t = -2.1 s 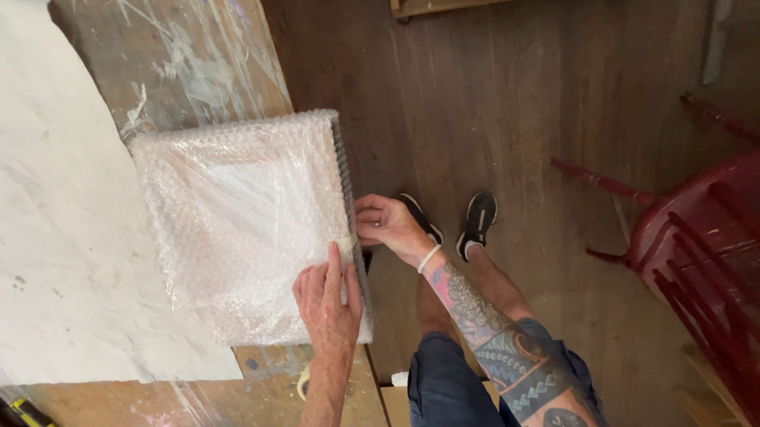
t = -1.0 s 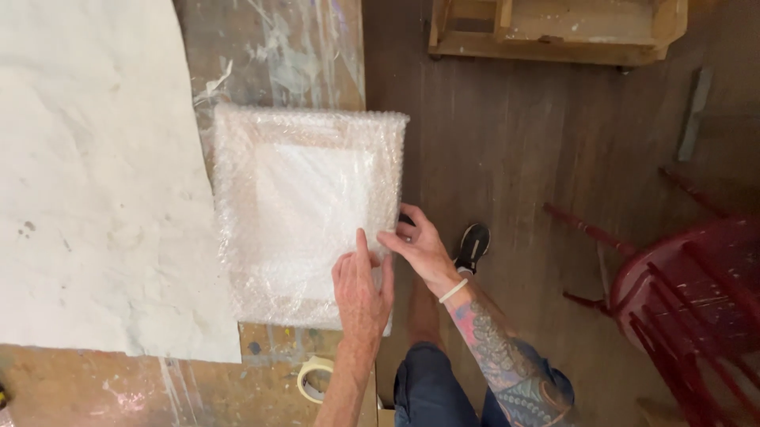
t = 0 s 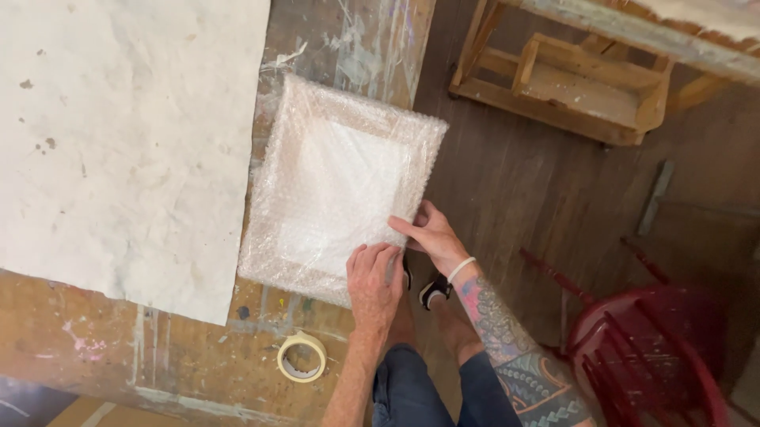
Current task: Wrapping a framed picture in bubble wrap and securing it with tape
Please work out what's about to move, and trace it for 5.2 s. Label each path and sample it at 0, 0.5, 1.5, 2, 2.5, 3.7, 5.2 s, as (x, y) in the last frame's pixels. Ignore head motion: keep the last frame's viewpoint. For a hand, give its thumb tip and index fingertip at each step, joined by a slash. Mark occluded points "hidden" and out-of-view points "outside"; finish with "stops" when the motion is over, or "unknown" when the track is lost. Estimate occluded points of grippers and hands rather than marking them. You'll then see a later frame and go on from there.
bubble-wrapped framed picture: (342, 193) (333, 203) (288, 220) (314, 207) (300, 214) (317, 202) (317, 206)
left hand: (401, 255)/(397, 247) (393, 262)/(376, 241) (279, 234)/(245, 221) (300, 200)/(288, 206) (300, 202)/(298, 203) (263, 187)/(264, 183) (357, 240)/(380, 241)
right hand: (389, 219)/(406, 202) (398, 228)/(398, 221) (373, 202)/(335, 188) (362, 212)/(357, 203) (285, 179)/(256, 172) (290, 189)/(269, 180) (232, 206)/(260, 183)

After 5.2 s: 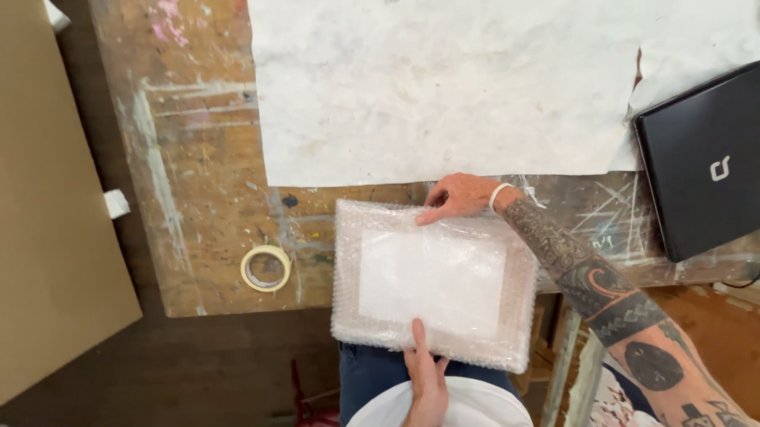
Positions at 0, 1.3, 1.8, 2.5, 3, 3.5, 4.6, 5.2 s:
bubble-wrapped framed picture: (433, 285) (435, 253) (427, 243) (447, 261) stops
roll of masking tape: (266, 268) (266, 268) (261, 264) (402, 331) (397, 357) (329, 371) (273, 375) (249, 252)
left hand: (416, 323)/(406, 319) (438, 230)/(441, 183) (295, 296)/(281, 270) (395, 362)/(404, 352) (390, 395)/(404, 387) (331, 397)/(359, 347) (291, 374)/(281, 373) (265, 259)/(267, 242)
right hand: (419, 222)/(432, 219) (441, 310)/(439, 302) (439, 308)/(443, 314) (453, 328)/(451, 354) (439, 385)/(441, 369) (414, 371)/(413, 369) (298, 383)/(302, 383) (346, 404)/(363, 376)

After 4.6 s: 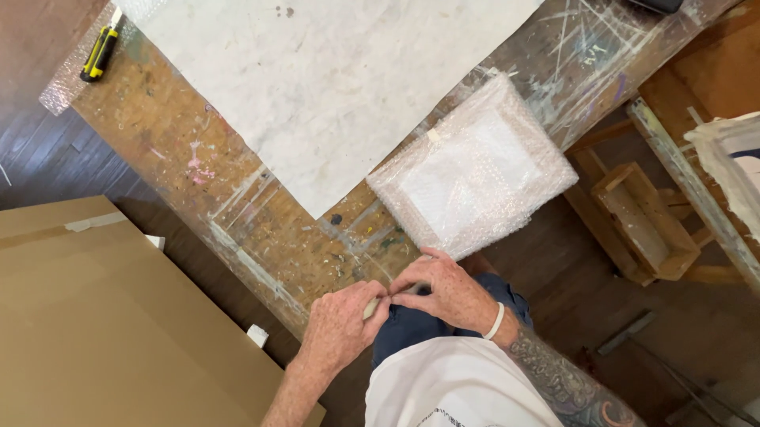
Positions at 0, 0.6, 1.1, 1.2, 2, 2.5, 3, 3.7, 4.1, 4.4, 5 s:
roll of masking tape: (372, 306) (329, 273) (336, 268) stops
strip of masking tape: hidden (466, 311) (564, 290) (580, 278) (533, 235) (518, 239) (515, 237) (508, 235) (514, 236) (540, 262) (539, 242)
left hand: (386, 301)/(380, 306) (347, 272)/(341, 260) (402, 249)/(408, 231) (438, 232)/(461, 223) (486, 217)/(493, 213) (486, 209)/(492, 214) (491, 209)/(489, 209) (491, 223)/(489, 218) (505, 220)/(518, 213) (504, 227)/(515, 216) (511, 225)/(521, 210)
right hand: (392, 300)/(395, 300) (442, 299)/(442, 273) (543, 303)/(551, 285) (549, 294)/(569, 271) (482, 230)/(543, 243) (480, 234)/(527, 249) (486, 227)/(528, 252) (482, 227)/(518, 252) (485, 230)/(525, 251) (538, 259)/(565, 262) (538, 242)/(554, 219)

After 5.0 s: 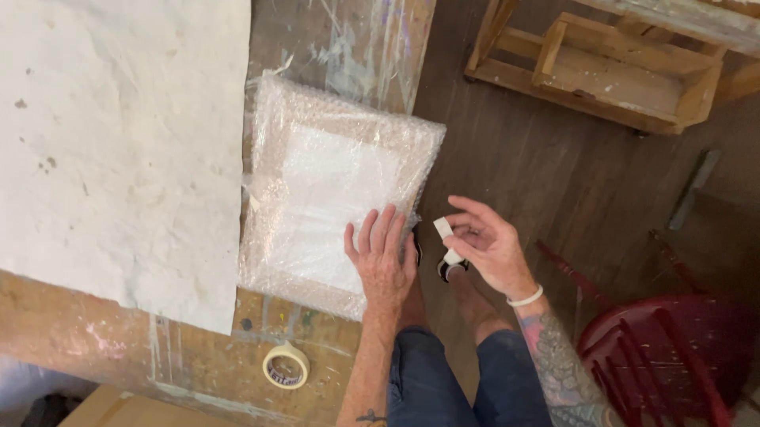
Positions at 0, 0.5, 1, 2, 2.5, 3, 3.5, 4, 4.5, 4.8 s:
bubble-wrapped framed picture: (336, 199) (335, 190) (336, 190) (331, 190) (330, 185) (330, 189) (328, 195) (333, 208) (300, 202) (293, 203)
strip of masking tape: (448, 240) (422, 231) (411, 220) (420, 208) (408, 208) (405, 210) (399, 217) (399, 205) stops
left hand: (409, 233)/(404, 214) (409, 229)/(390, 201) (408, 229)/(388, 206) (412, 228)/(393, 202) (409, 228)/(390, 205) (405, 230)/(387, 207) (409, 232)/(389, 207) (415, 243)/(389, 212) (320, 230)/(294, 208) (309, 224)/(288, 206)
right hand: (445, 242)/(452, 198) (420, 231)/(439, 205) (400, 219)/(421, 195) (424, 210)/(424, 202) (410, 206)/(408, 203) (404, 207)/(402, 203) (410, 208)/(408, 197) (438, 199)/(431, 190) (294, 194)/(290, 175) (292, 178)/(304, 178)

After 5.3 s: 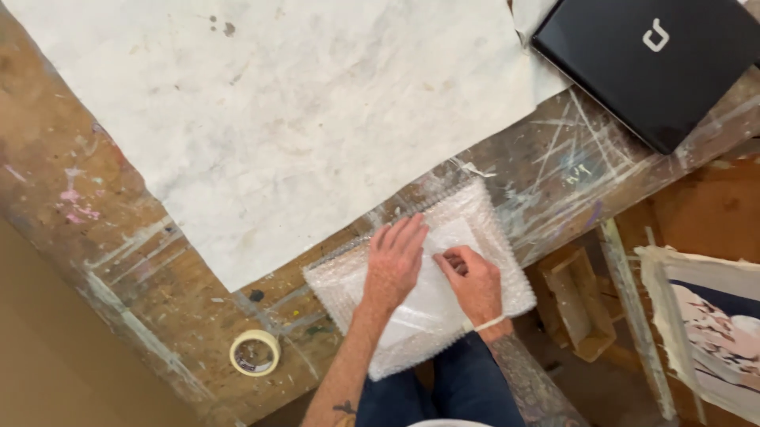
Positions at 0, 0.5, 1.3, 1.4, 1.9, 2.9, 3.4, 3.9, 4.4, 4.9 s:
left hand: (421, 247)/(427, 226) (439, 273)/(440, 249) (443, 276)/(450, 254) (443, 277)/(450, 255) (409, 253)/(398, 233) (419, 233)/(417, 224) (424, 272)/(426, 258) (424, 269)/(429, 265) (416, 270)/(410, 256) (417, 258)/(421, 261)
right hand: (435, 257)/(444, 255) (447, 256)/(429, 242) (453, 234)/(430, 228) (441, 230)/(429, 217) (422, 223)/(421, 211) (426, 231)/(429, 225) (427, 227)/(432, 221) (435, 245)/(439, 231) (445, 256)/(440, 256) (438, 263)/(432, 264)

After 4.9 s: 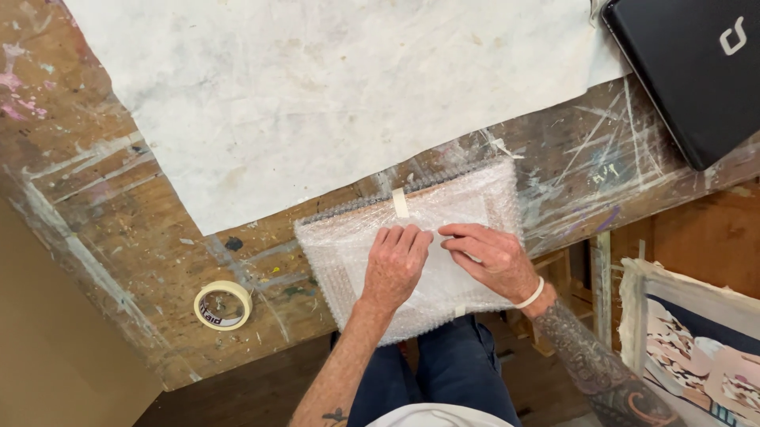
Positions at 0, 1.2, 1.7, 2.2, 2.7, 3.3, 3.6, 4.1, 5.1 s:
bubble-wrapped framed picture: (412, 253) (412, 251) (417, 246) (418, 243) (412, 253) (414, 261) (426, 268) (432, 304) (435, 240)
left hand: (422, 237)/(426, 241) (444, 191)/(438, 189) (439, 199)/(436, 196) (433, 204)/(431, 196) (457, 258)/(447, 221) (489, 345)/(473, 331) (460, 309)/(442, 305) (420, 355)/(388, 335) (395, 187)/(407, 168)
right hand: (447, 247)/(441, 246) (440, 223)/(453, 212) (442, 223)/(455, 214) (441, 222)/(452, 215) (451, 213)/(449, 199) (435, 207)/(435, 171) (443, 216)/(441, 182) (525, 288)/(530, 257) (397, 316)/(394, 315)

